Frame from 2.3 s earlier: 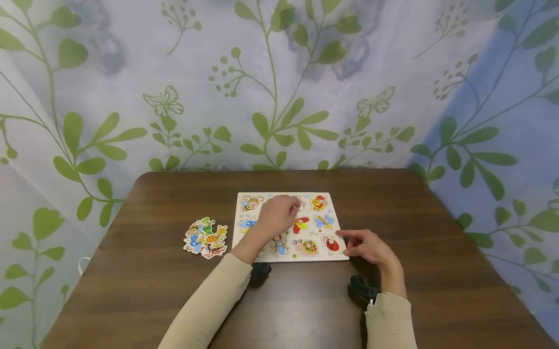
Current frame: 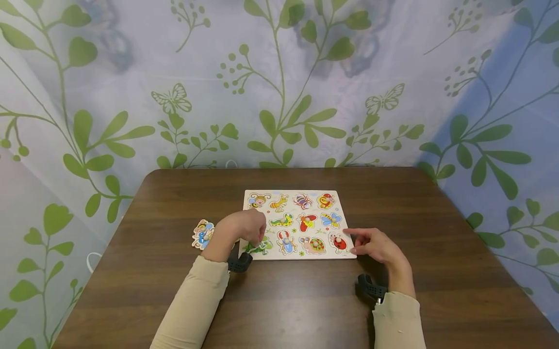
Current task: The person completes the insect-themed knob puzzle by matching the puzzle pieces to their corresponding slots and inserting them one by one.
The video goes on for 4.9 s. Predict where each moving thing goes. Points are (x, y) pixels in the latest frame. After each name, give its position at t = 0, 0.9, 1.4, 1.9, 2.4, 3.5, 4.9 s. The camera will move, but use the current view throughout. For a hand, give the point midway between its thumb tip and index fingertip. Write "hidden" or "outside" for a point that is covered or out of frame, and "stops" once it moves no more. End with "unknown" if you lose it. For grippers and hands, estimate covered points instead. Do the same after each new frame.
orange ant puzzle piece: (227, 234) (227, 234) (227, 234) (227, 234) (229, 232) (263, 205) (281, 201)
left hand: (260, 244) (263, 249) (264, 249) (240, 232) (232, 235) (260, 212) (280, 205)

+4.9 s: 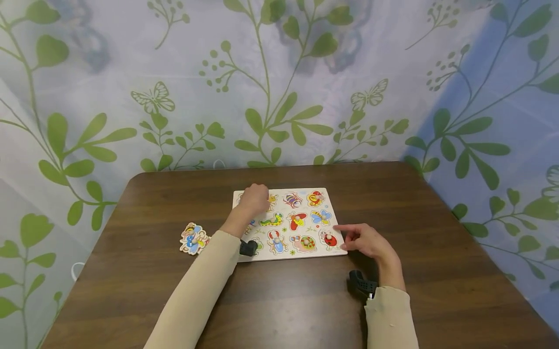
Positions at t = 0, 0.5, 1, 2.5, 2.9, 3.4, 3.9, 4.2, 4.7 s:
bee puzzle piece: (189, 231) (189, 231) hidden hidden (203, 206) (202, 194) (247, 200) (250, 201) (251, 201)
blue mosquito puzzle piece: (193, 241) (193, 241) (193, 241) (226, 209) (207, 217) stops
left hand: (269, 204) (268, 202) (212, 212) (221, 213) (205, 209) (199, 196) (245, 202) (251, 200) (250, 201)

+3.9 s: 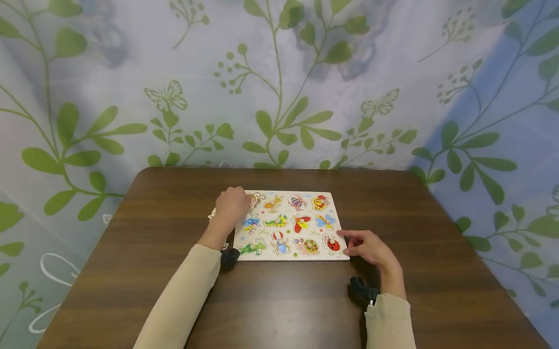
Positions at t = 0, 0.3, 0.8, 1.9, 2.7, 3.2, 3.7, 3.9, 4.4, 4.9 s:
blue mosquito puzzle piece: (212, 216) (212, 216) (212, 216) hidden (220, 222) (234, 211) (251, 221) stops
left hand: (251, 201) (256, 200) (256, 201) (238, 202) (221, 220) (233, 213) (252, 220) (254, 223) stops

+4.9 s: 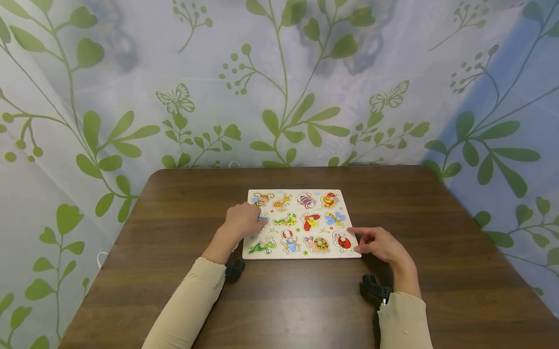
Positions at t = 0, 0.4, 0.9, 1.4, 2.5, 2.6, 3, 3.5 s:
striped spider puzzle piece: (228, 244) (228, 244) (224, 241) (224, 234) (273, 193) (277, 189) (296, 196) (309, 200)
left hand: (265, 224) (249, 218) (228, 243) (228, 237) (276, 196) (280, 191) (298, 197) (310, 200)

